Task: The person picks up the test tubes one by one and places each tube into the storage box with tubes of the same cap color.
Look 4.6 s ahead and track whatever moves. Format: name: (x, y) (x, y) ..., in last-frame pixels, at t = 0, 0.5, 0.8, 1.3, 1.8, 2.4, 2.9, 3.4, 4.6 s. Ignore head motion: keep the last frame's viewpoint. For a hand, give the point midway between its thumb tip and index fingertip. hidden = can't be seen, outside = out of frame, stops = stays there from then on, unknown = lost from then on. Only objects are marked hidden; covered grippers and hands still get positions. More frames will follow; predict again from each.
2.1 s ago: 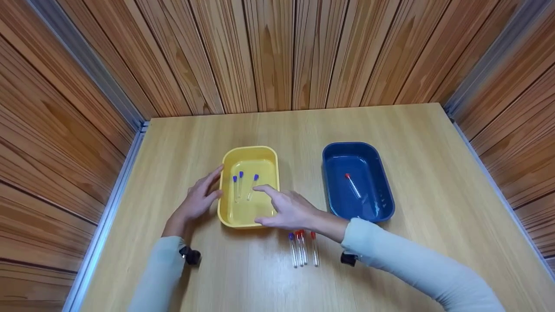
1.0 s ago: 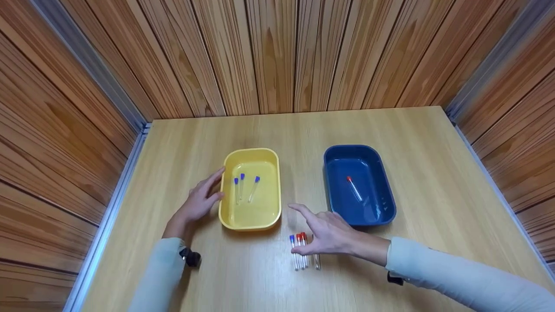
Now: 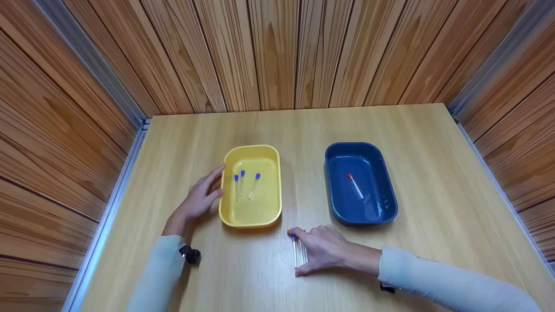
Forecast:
test tube with blue cap: (295, 251) (295, 251) (295, 250) (293, 247) (291, 234) (289, 221) (284, 211) (274, 201) (252, 181)
right hand: (296, 254) (298, 252) (297, 252) (295, 248) (292, 234) (290, 220) (285, 211) (275, 201) (254, 181)

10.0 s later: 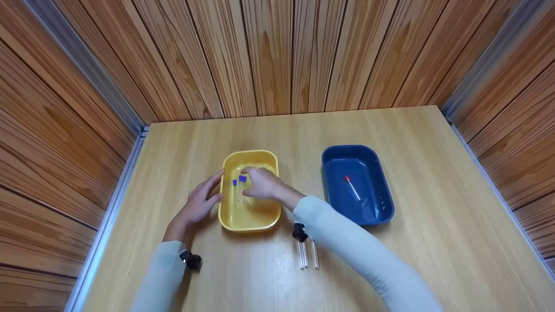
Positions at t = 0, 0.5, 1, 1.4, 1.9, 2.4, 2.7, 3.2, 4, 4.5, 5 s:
right hand: (247, 184) (246, 187) (250, 186) (254, 183) (262, 185) (273, 190) (283, 190) (300, 192) (323, 178) (338, 176) (358, 172)

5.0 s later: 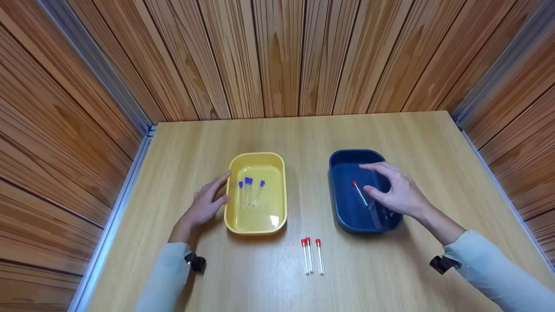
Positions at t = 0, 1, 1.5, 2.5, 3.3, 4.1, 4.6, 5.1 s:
right hand: (366, 178) (376, 169) (385, 168) (392, 174) (393, 180) stops

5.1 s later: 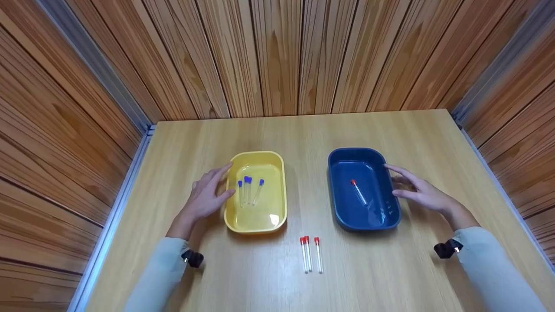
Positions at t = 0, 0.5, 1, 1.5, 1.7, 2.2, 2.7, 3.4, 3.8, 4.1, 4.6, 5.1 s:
left hand: (237, 177) (243, 174) (258, 182) (277, 197) (286, 202) (309, 220) (321, 239) (320, 258) (323, 257) stops

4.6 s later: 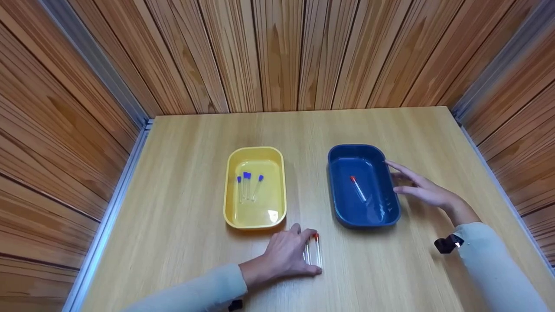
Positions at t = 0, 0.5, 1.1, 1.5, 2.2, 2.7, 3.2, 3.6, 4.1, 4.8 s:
test tube with red cap: (318, 251) (320, 251) (329, 241) (337, 219) (355, 194) (356, 178) (360, 175) (368, 176) (373, 185) (369, 188)
left hand: (322, 252) (325, 253) (334, 241) (343, 217) (358, 192) (360, 176) (364, 173) (372, 175) (378, 186) (376, 193)

